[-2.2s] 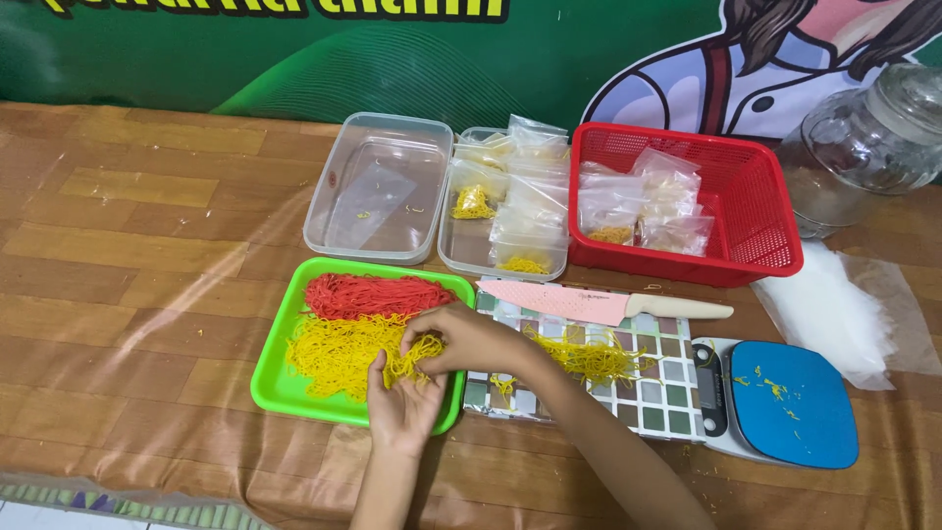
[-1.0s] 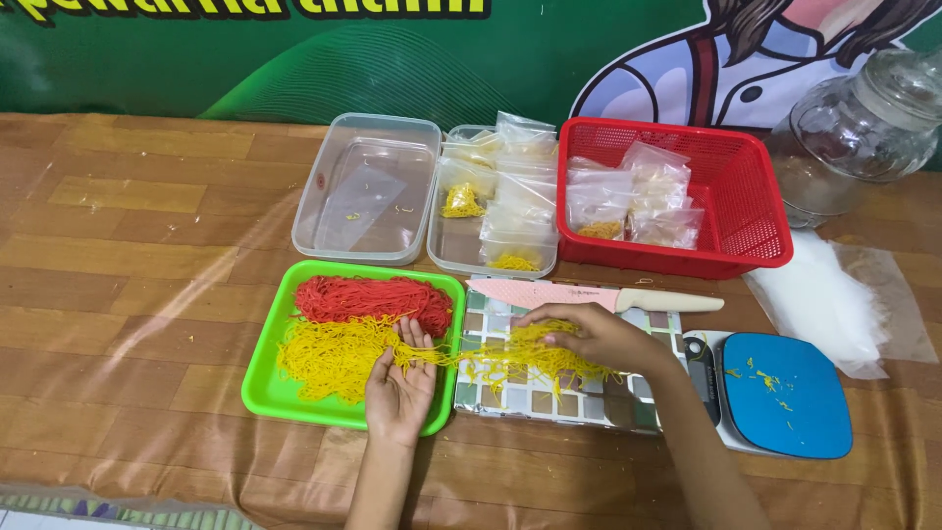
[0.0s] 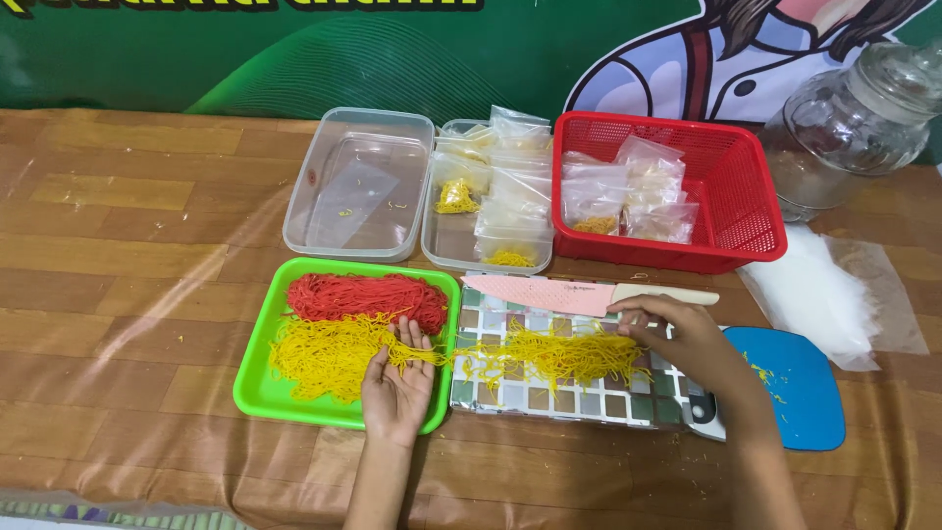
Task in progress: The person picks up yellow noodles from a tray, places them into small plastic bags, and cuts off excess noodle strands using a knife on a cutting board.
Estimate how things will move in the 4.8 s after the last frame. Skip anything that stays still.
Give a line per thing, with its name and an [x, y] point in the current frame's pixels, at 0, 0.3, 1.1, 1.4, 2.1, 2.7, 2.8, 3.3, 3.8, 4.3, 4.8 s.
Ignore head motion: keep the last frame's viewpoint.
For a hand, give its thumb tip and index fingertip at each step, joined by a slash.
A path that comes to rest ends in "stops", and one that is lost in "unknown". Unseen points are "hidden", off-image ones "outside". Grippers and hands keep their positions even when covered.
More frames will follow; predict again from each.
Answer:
bunch of yellow noodles: [577, 356] [577, 356] [577, 356] [577, 356] [577, 356] [577, 356] [577, 356] [577, 356] [577, 356] [613, 357] [606, 348]
bunch of yellow noodles: [421, 355] [422, 364] [469, 356] [471, 352] [528, 344] [569, 329] [575, 326] [599, 331] [594, 340] [554, 342] [540, 347]
left hand: [389, 349]/[392, 325] [390, 355]/[389, 341] [448, 343]/[454, 338] [473, 342]/[483, 341] [534, 336]/[547, 332] [567, 313]/[584, 311] [565, 310]/[585, 305] [587, 313]/[616, 300] [609, 361]/[597, 375] [562, 344]/[569, 331] [549, 365]/[555, 318]
right hand: [627, 327]/[610, 311] [588, 324]/[578, 311] [466, 288]/[437, 329] [436, 276]/[395, 333] [500, 270]/[451, 331] [558, 251]/[563, 303] [574, 246]/[581, 300] [620, 281]/[602, 317] [604, 363]/[588, 332] [607, 335]/[607, 319] [594, 385]/[592, 328]

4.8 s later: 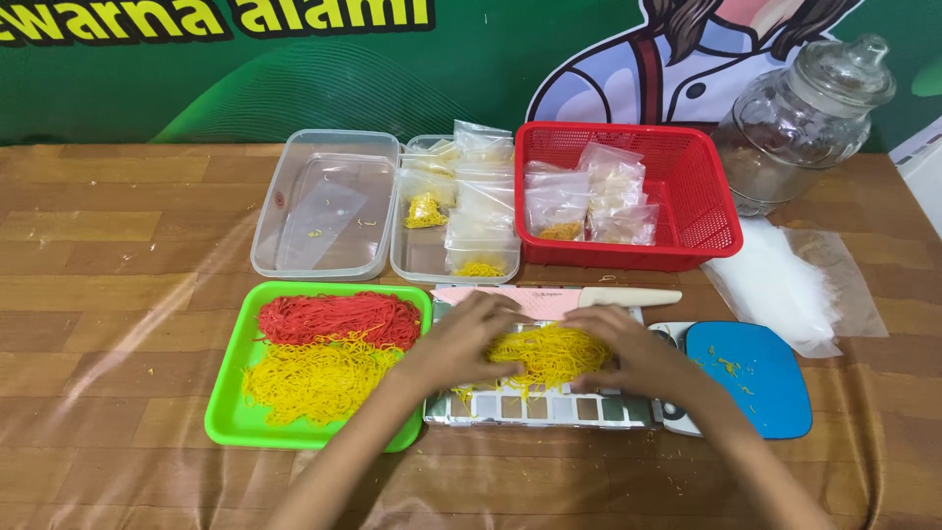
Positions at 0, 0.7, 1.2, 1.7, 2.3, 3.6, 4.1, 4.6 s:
pink knife with cream handle: [556, 300] [556, 300] [556, 300] [558, 300] [570, 304] [545, 378] [557, 382] [669, 365]
bunch of yellow noodles: [559, 355] [552, 356] [558, 353] [582, 359] [573, 354] [591, 346] [594, 343] [573, 352]
bunch of yellow noodles: [514, 355] [525, 355] [515, 354] [473, 333] stops
left hand: [522, 373]/[527, 325] [534, 387]/[537, 336] [516, 374]/[518, 336] [553, 374]/[555, 348] [545, 365]/[534, 356] [532, 363]/[527, 354] [540, 367]/[539, 347] [547, 377]/[552, 336]
right hand: [568, 389]/[564, 332] [551, 416]/[547, 333] [566, 374]/[559, 329] [541, 319]/[543, 287] [558, 308]/[553, 297] [545, 359]/[558, 286] [551, 363]/[558, 287] [655, 328]/[638, 290]

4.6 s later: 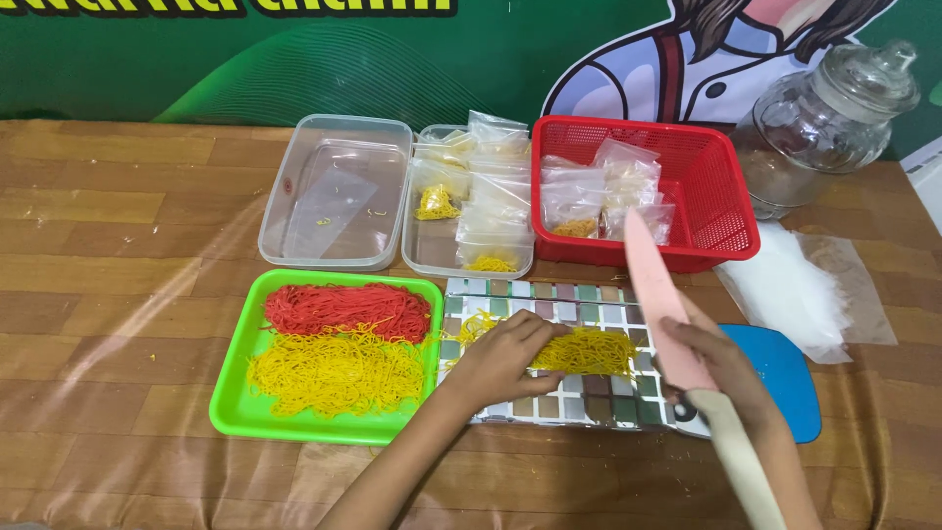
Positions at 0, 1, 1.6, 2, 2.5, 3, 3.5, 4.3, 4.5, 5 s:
pink knife with cream handle: [689, 368] [571, 386] [557, 383] [560, 382] [559, 384] [560, 384] [570, 381] [568, 388] stops
bunch of yellow noodles: [480, 330] [478, 329] [478, 329] [479, 328] [479, 327] [480, 328] [501, 355] [505, 352] [505, 354] [479, 326]
left hand: [559, 376]/[565, 334] [546, 356]/[544, 346] [537, 360]/[547, 342] [535, 362]/[538, 350] [540, 368]/[536, 352] [539, 367]/[538, 352] [529, 377]/[528, 370] [543, 366]/[539, 361] [542, 384]/[535, 368] [534, 363]/[534, 361]
right hand: [672, 329]/[654, 291] [548, 383]/[565, 302] [544, 379]/[556, 309] [545, 374]/[556, 309] [547, 377]/[556, 307] [547, 376]/[556, 306] [553, 384]/[570, 301] [556, 381]/[570, 310] [552, 376]/[569, 307] [562, 372]/[570, 312]

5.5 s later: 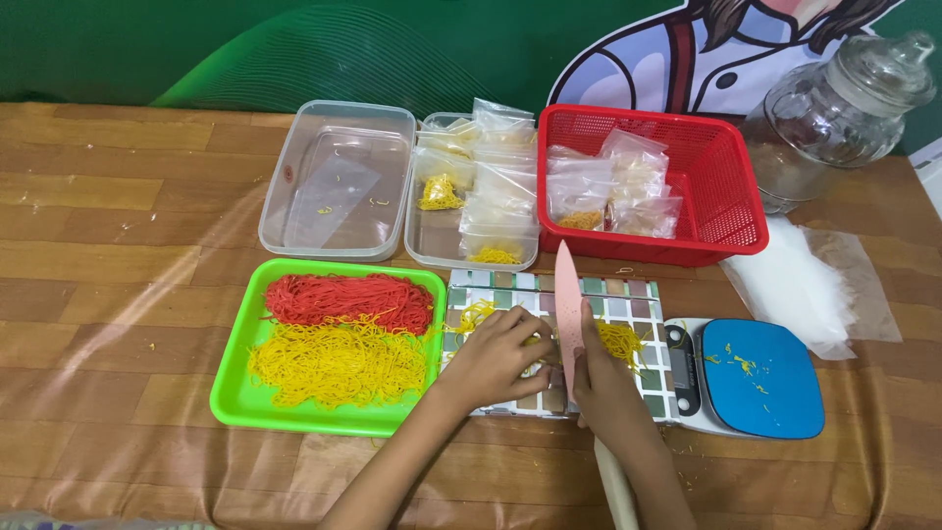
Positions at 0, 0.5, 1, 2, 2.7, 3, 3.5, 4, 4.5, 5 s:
pink knife with cream handle: [578, 380] [578, 381] [589, 381] [569, 387] [559, 387] [564, 387] [586, 376] [605, 289] [580, 276] [574, 279]
bunch of yellow noodles: [486, 321] [485, 320] [488, 330] [505, 347] [502, 348] [502, 348] [502, 348] [510, 354] [508, 345] [508, 345]
left hand: [550, 371]/[543, 354] [552, 373]/[541, 363] [529, 346]/[551, 338] [498, 334]/[479, 270] [437, 368]/[438, 343] [437, 357]/[432, 346] [488, 341]/[487, 334] [513, 337]/[517, 326] [433, 363]/[441, 342] [449, 364]/[455, 356]
right hand: [573, 367]/[589, 299] [570, 367]/[582, 303] [588, 361]/[593, 300] [565, 361]/[567, 302] [556, 368]/[554, 309] [561, 368]/[563, 307] [574, 349]/[574, 297] [582, 277]/[565, 259] [561, 268]/[544, 253] [550, 272]/[536, 258]

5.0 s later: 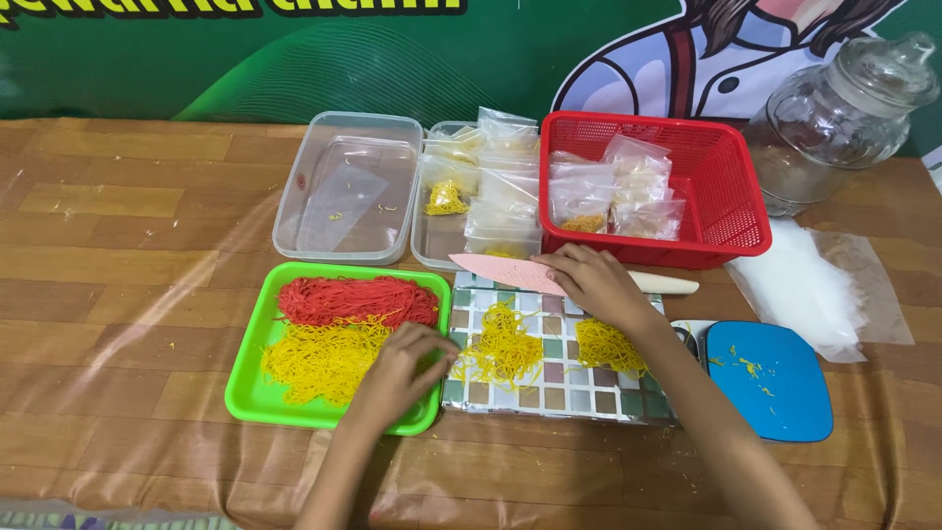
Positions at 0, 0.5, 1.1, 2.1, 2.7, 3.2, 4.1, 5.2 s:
bunch of yellow noodles: [608, 344] [608, 344] [608, 344] [619, 339] [621, 349] [616, 352] [591, 346] [794, 344]
left hand: [450, 363]/[456, 356] [444, 387]/[444, 345] [497, 394]/[474, 332] [523, 350]/[493, 297] [520, 346]/[490, 299] [520, 347]/[492, 300] [526, 351]/[499, 306] [526, 352]/[502, 307]
right hand: [550, 274]/[537, 260] [556, 270]/[541, 249] [524, 317]/[504, 288] [632, 348]/[612, 340] [627, 346]/[643, 342] [634, 347]/[616, 346] [578, 356]/[579, 344] [838, 316]/[814, 324]

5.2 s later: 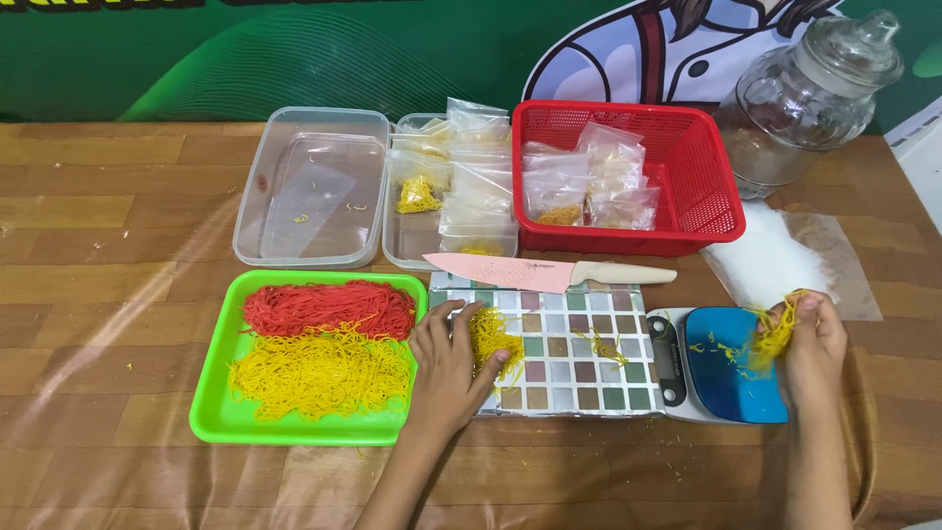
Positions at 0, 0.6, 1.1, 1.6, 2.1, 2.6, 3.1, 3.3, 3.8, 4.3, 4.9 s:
bunch of yellow noodles: [774, 333] [735, 353] [757, 359] stops
left hand: [507, 351]/[480, 305] [507, 352]/[479, 307] [507, 349]/[480, 307] [506, 350]/[480, 306] [506, 351]/[478, 306] [508, 350]/[479, 307] [506, 350]/[478, 307] [507, 350]/[478, 307] [494, 334]/[472, 297] [497, 323]/[491, 293] [436, 331]/[452, 314]
right hand: [811, 296]/[788, 305] [701, 324]/[708, 311] [673, 308]/[678, 306] [671, 314]/[687, 308] [746, 307]/[747, 309] [586, 351]/[618, 300] [542, 340]/[539, 300] [553, 334]/[545, 296] [542, 320]/[545, 297] [534, 314]/[533, 295] [769, 272]/[761, 264]

